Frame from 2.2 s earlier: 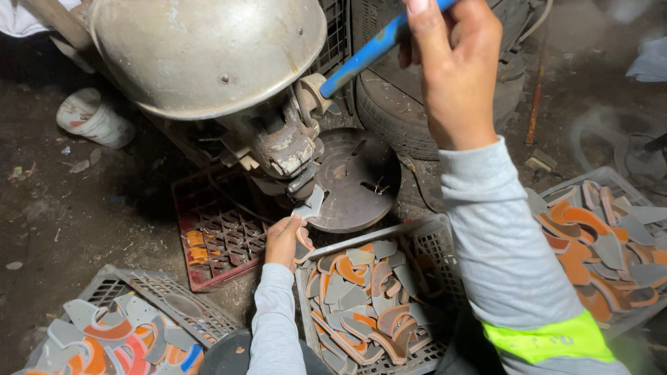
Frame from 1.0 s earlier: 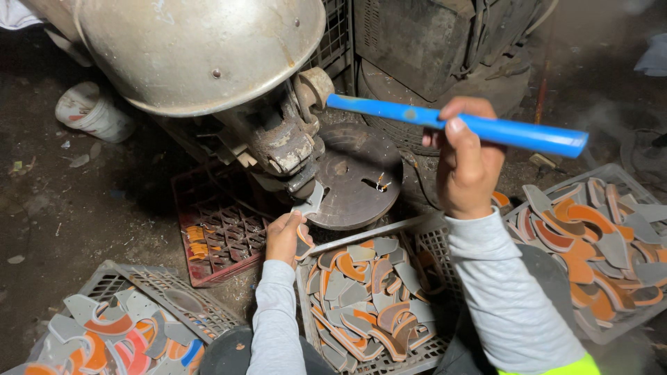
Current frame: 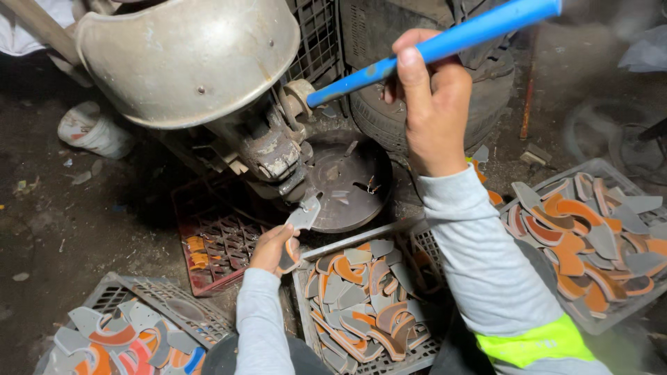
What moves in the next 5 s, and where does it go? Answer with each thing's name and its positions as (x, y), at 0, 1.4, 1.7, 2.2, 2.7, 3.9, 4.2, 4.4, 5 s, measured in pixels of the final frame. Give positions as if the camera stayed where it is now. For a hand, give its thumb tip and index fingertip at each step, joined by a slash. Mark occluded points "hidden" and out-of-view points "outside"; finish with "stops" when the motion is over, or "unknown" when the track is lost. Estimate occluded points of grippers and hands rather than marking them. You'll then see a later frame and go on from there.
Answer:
blue press lever handle: (417, 56) (444, 87) (443, 90) (439, 91) (441, 81) (434, 63) (431, 71) (433, 77) (413, 135)
curved gray and brown piece: hidden (384, 325) (385, 331) (319, 240) (302, 233) (291, 233) stops
left hand: (291, 223)/(297, 231) (387, 337)/(382, 330) (379, 322)/(375, 319) (304, 238)/(311, 238) (296, 237)/(300, 233) (284, 235)/(288, 232) stops
right hand: (408, 51)/(398, 48) (424, 87)/(420, 81) (425, 91)/(420, 84) (422, 92)/(418, 89) (428, 82)/(419, 79) (419, 66)/(412, 66) (417, 75)/(413, 72) (418, 80)/(413, 77) (432, 144)/(424, 134)

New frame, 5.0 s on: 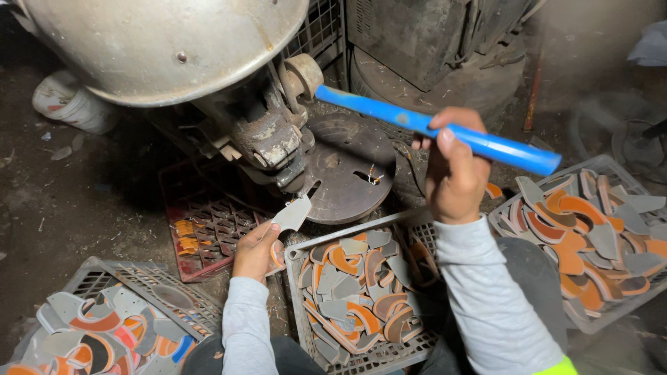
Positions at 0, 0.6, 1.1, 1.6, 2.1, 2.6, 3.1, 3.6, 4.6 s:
blue press lever handle: (427, 125) (385, 144) (401, 7) (433, 32) (438, 43) (442, 49) (447, 55) (415, 136) (423, 23)
curved gray and brown piece: (286, 224) (282, 222) (298, 215) (298, 209) (300, 208) (302, 208) (302, 209) (302, 208) (295, 202)
left hand: (277, 225)/(280, 220) (277, 226)/(281, 221) (286, 220)/(292, 215) (289, 211)/(296, 213) (290, 211)/(298, 212) (292, 212)/(299, 212) (293, 211)/(300, 212) (293, 213)/(300, 213) (286, 207)/(292, 211)
right hand: (448, 136)/(440, 125) (414, 171)/(411, 157) outside (445, 17)/(419, 28) (452, 40)/(437, 40) (453, 46)/(439, 50) (456, 52)/(444, 54) (450, 152)/(437, 148) outside/(428, 31)

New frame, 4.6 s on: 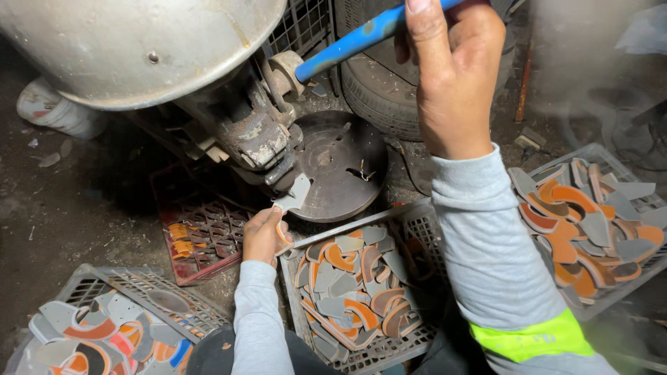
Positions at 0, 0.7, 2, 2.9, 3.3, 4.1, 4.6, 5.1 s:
blue press lever handle: (398, 19) (409, 37) (391, 140) (382, 7) (437, 32) (456, 70) (456, 70) (451, 67)
curved gray and brown piece: (288, 203) (287, 202) (289, 203) (278, 239) (93, 327) hidden hidden hidden
curved gray and orange piece: (360, 310) (360, 310) (360, 310) (360, 310) (360, 310) (365, 291) (394, 288) (312, 231)
left hand: (279, 209)/(285, 212) (278, 206)/(286, 209) (279, 207)/(287, 210) (269, 243)/(274, 246) (111, 328)/(102, 335) (365, 298)/(363, 296) (385, 300)/(376, 294) (300, 229)/(308, 231)
right hand: outside/(405, 26) (424, 25)/(406, 24) (426, 158)/(420, 149) outside (443, 36)/(429, 27) (441, 75)/(434, 59) (439, 78)/(431, 57) (436, 72)/(428, 55)

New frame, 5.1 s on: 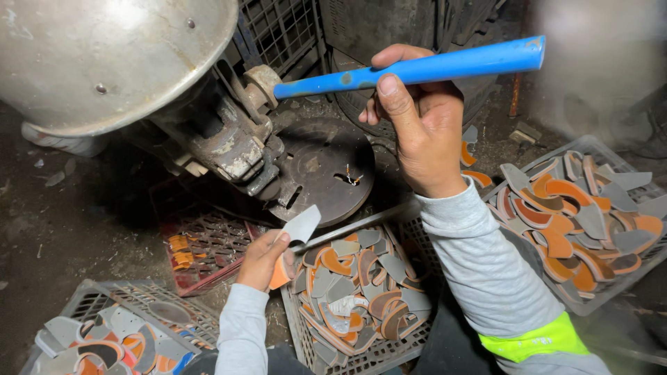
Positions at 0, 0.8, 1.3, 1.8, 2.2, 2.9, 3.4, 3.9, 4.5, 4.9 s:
blue press lever handle: (401, 73) (364, 31) (371, 42) (388, 63) (390, 69) (385, 119) (357, 146) (368, 144) (360, 42) (386, 54)
curved gray and orange piece: (291, 237) (264, 227) (262, 228) (260, 229) (260, 229) (258, 231) (257, 233) (262, 233) (276, 218) (276, 216)
left hand: (286, 234)/(295, 236) (266, 228)/(272, 216) (265, 228)/(271, 217) (264, 229)/(269, 218) (265, 228)/(270, 219) (264, 229)/(270, 219) (265, 228)/(269, 219) (266, 229)/(271, 220) (277, 222)/(284, 221) (277, 219)/(287, 220)
right hand: (385, 79)/(380, 61) (372, 33)/(362, 25) (374, 48)/(369, 39) (378, 66)/(379, 55) (381, 72)/(380, 62) (413, 110)/(400, 125) (398, 157)/(387, 164) (398, 149)/(389, 151) (368, 31)/(358, 37) (382, 50)/(376, 57)

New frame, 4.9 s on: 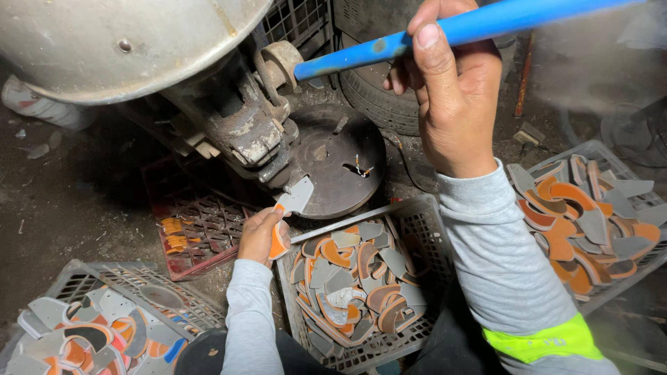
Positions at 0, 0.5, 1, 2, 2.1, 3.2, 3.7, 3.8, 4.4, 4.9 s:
blue press lever handle: (429, 37) (434, 49) (432, 59) (427, 62) (426, 62) (422, 94) (369, 143) (356, 140) outside (365, 18)
right hand: (429, 33)/(415, 41) (425, 50)/(418, 51) (426, 55)/(419, 60) (426, 59)/(418, 65) (426, 57)/(417, 66) (433, 89)/(423, 91) (404, 162)/(396, 159) (394, 163)/(385, 159) outside outside/(390, 19)

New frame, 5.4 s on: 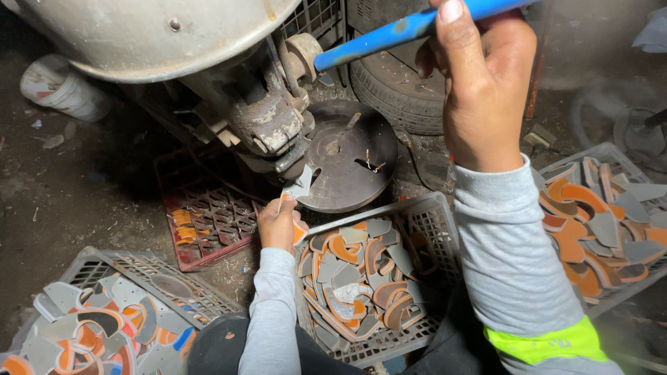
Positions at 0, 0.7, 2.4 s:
blue press lever handle: (429, 21) (447, 29) hidden
curved gray and orange piece: (295, 195) (295, 194) (294, 264)
left hand: (290, 197)/(298, 202) (292, 196)/(298, 199) (286, 270)/(294, 261)
right hand: (452, 10)/(438, 41) (456, 24)/(443, 22) unknown

